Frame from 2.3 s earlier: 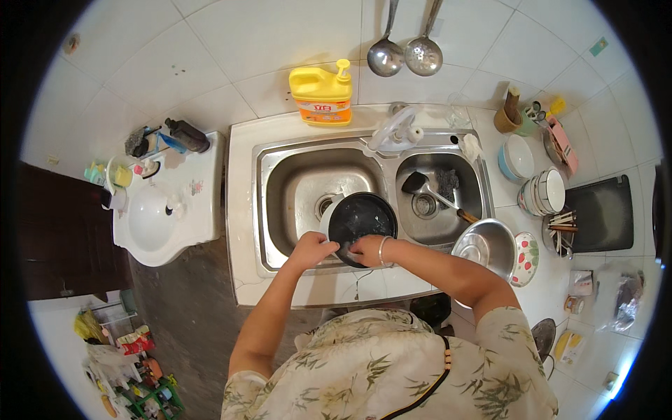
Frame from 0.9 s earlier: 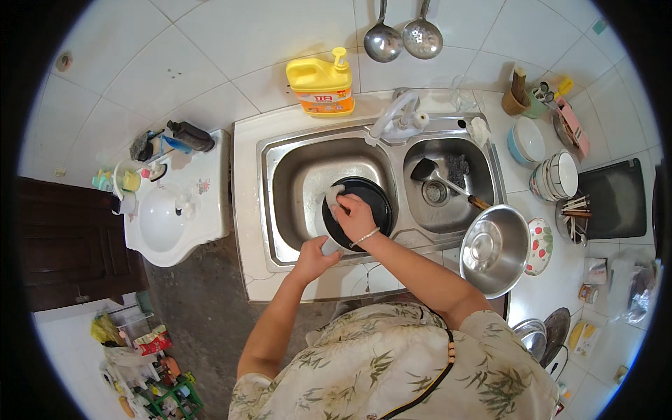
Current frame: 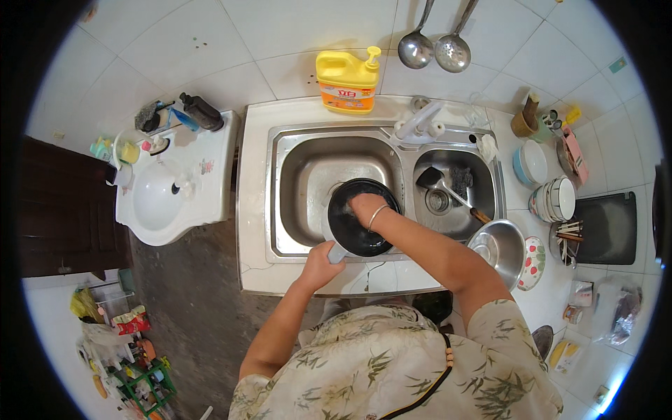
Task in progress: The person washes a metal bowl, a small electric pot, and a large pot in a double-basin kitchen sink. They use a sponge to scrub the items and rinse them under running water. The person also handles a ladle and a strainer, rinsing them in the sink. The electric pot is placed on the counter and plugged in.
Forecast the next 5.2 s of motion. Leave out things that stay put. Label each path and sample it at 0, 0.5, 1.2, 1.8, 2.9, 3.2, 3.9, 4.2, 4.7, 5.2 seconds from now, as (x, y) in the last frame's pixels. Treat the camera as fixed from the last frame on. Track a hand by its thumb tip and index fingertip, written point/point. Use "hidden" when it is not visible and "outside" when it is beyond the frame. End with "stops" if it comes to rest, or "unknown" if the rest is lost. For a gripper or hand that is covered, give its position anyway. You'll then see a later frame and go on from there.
white electric pot with black interior: (363, 218) (360, 218) (359, 218) (360, 219) (356, 219) (356, 218) (357, 220) (356, 217) (350, 216) (356, 213)
gray scouring sponge cloth: (351, 207) (343, 219) (349, 218) (347, 222) (353, 213) (349, 224) (342, 207) (368, 207) (329, 199) (338, 200)
right hand: (361, 213)/(359, 213) (355, 231)/(347, 222) (364, 230)/(356, 221) (363, 229)/(354, 223) (365, 223)/(361, 221) (362, 232)/(357, 231) (355, 206)/(348, 203) (380, 219)/(381, 216) (336, 203)/(333, 198) (352, 213)/(347, 209)

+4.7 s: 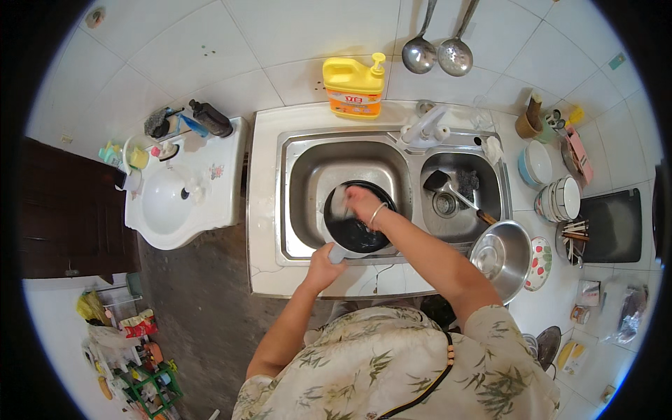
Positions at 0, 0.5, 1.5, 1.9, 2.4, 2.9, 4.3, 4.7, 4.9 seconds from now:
white electric pot with black interior: (359, 218) (365, 216) (370, 217) (358, 210) (340, 173) (325, 173) (392, 185) (389, 194) (390, 190)
gray scouring sponge cloth: (339, 203) (347, 204) (375, 226) (375, 191) (394, 206) (399, 195) (377, 173) (371, 207) (382, 174)
left hand: (345, 260)/(341, 250) (347, 254)/(342, 244) (352, 255)/(349, 248) (340, 239)/(336, 229) (332, 203)/(334, 196) (317, 199)/(319, 192) (368, 213)/(362, 209) (363, 222)/(359, 216) (363, 220)/(360, 215)
right hand: (346, 206)/(343, 202) (361, 216)/(356, 212) (383, 234)/(379, 231) (382, 198)/(379, 190) (395, 207)/(395, 202) (400, 195)/(404, 201) (384, 179)/(381, 173) (367, 206)/(366, 200) (384, 162)/(388, 161)

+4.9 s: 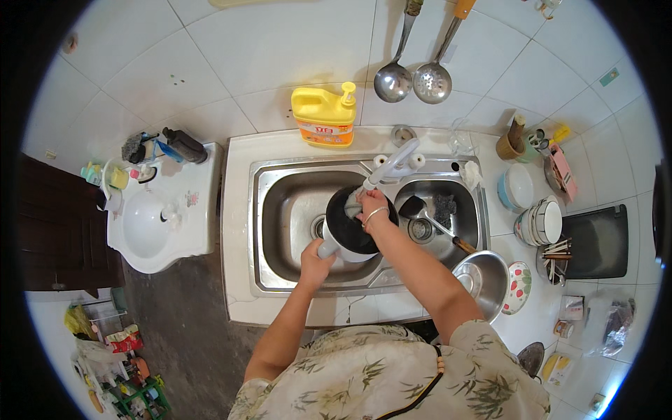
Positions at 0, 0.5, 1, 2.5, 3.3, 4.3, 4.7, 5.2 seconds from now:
white electric pot with black interior: (360, 223) (362, 230) (352, 220) (350, 227) (345, 227) (344, 224) (349, 230) (360, 243)
gray scouring sponge cloth: (354, 204) (341, 190) (341, 235) (346, 213) (345, 229) (323, 244) (369, 208) (328, 240)
left hand: (334, 253)/(331, 248) (333, 258)/(330, 252) (324, 248)/(319, 247) (324, 255)/(317, 252) (318, 256)/(312, 254) (311, 250)/(303, 249) (310, 256)/(303, 254) (320, 262)/(314, 256)
right hand: (355, 192)/(359, 190) (344, 195)/(342, 189) (346, 236)/(338, 232) (359, 206)/(358, 198) (356, 238)/(347, 227) (330, 251)/(329, 247) (381, 211)/(377, 203) (332, 231)/(320, 231)

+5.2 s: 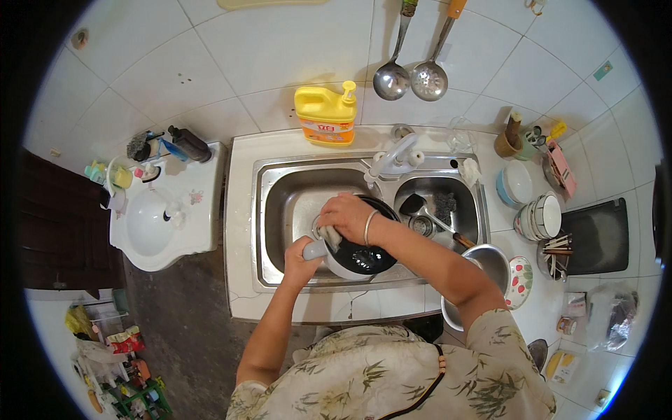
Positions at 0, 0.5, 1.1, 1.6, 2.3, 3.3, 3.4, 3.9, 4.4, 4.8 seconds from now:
white electric pot with black interior: (361, 237) (340, 226) (352, 227) (335, 223) (332, 220) (343, 235) (338, 233) (319, 220) (321, 246) (322, 243)
gray scouring sponge cloth: (330, 233) (368, 224) (388, 179) (389, 186) stops
left hand: (322, 256)/(316, 250) (312, 252)/(305, 251) (320, 254)/(313, 250) (306, 256)/(298, 253) (297, 250)/(292, 245) (306, 264)/(302, 260) (304, 263)/(299, 260) (284, 248)/(278, 240) (296, 223)/(300, 205) (285, 213)/(288, 215)
right hand: (334, 225)/(322, 225) (365, 237)/(373, 234) (391, 191)/(394, 181) (391, 208)/(389, 190) (351, 230)/(346, 224) (360, 241)/(356, 237) (353, 233)/(350, 225) (347, 227)/(347, 210) (352, 245)/(346, 262) (359, 221)/(352, 255)

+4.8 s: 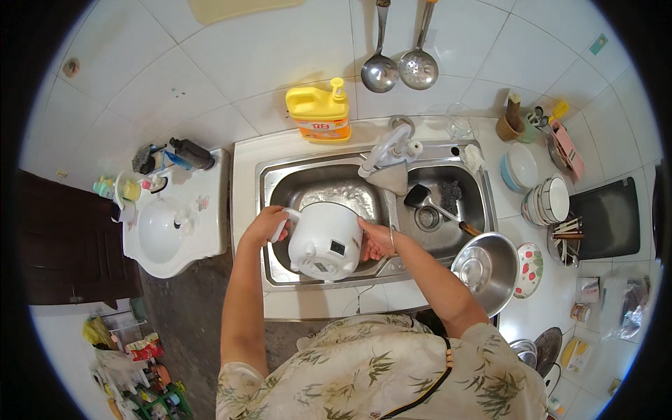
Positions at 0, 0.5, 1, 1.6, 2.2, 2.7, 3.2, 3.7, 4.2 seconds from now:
white electric pot with black interior: (326, 240) (321, 242) (320, 248) (371, 297) (448, 350) (447, 310) (515, 402) outside outside
left hand: (287, 214)/(291, 215) (273, 226)/(279, 227) (273, 236)/(276, 217) (328, 312)/(335, 296) (405, 367)/(410, 358) (407, 333)/(405, 324) (487, 407)/(490, 399) outside outside
right hand: (361, 216)/(357, 250) (363, 206)/(357, 239) (374, 212)/(360, 234) (406, 322)/(423, 296) (465, 387)/(479, 377) (468, 408)/(480, 395) outside outside outside

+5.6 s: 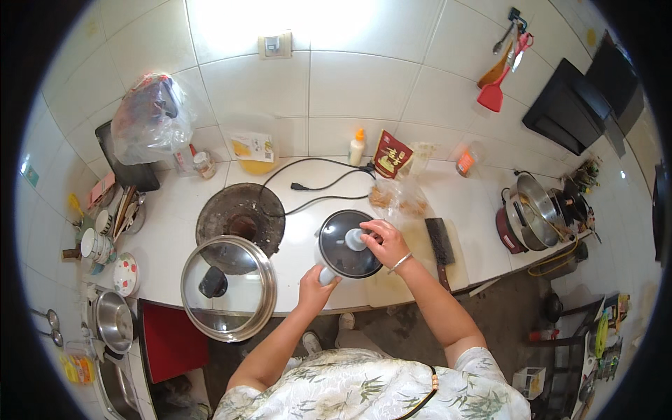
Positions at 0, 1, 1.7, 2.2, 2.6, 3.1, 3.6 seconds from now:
white electric pot with black interior: (352, 247) (315, 217) (316, 207) (321, 174) stops
small glass lid with gray knob: (354, 243) (315, 215) (316, 201) (320, 167) stops
black power cord: (320, 181) (311, 182) (313, 154) (313, 156) (306, 158) (298, 181) (316, 203)
left hand: (341, 279)/(330, 270) (311, 257)/(300, 256) (312, 242)/(302, 241) (320, 201)/(312, 199) (309, 221)/(296, 214) (288, 192)/(281, 179) (304, 212)/(306, 213)
right hand: (365, 237)/(363, 227) (338, 181)/(338, 169) (343, 155)/(344, 148) (350, 144)/(351, 135) (342, 150)/(342, 141) (328, 176)/(329, 168) (336, 198)/(334, 202)

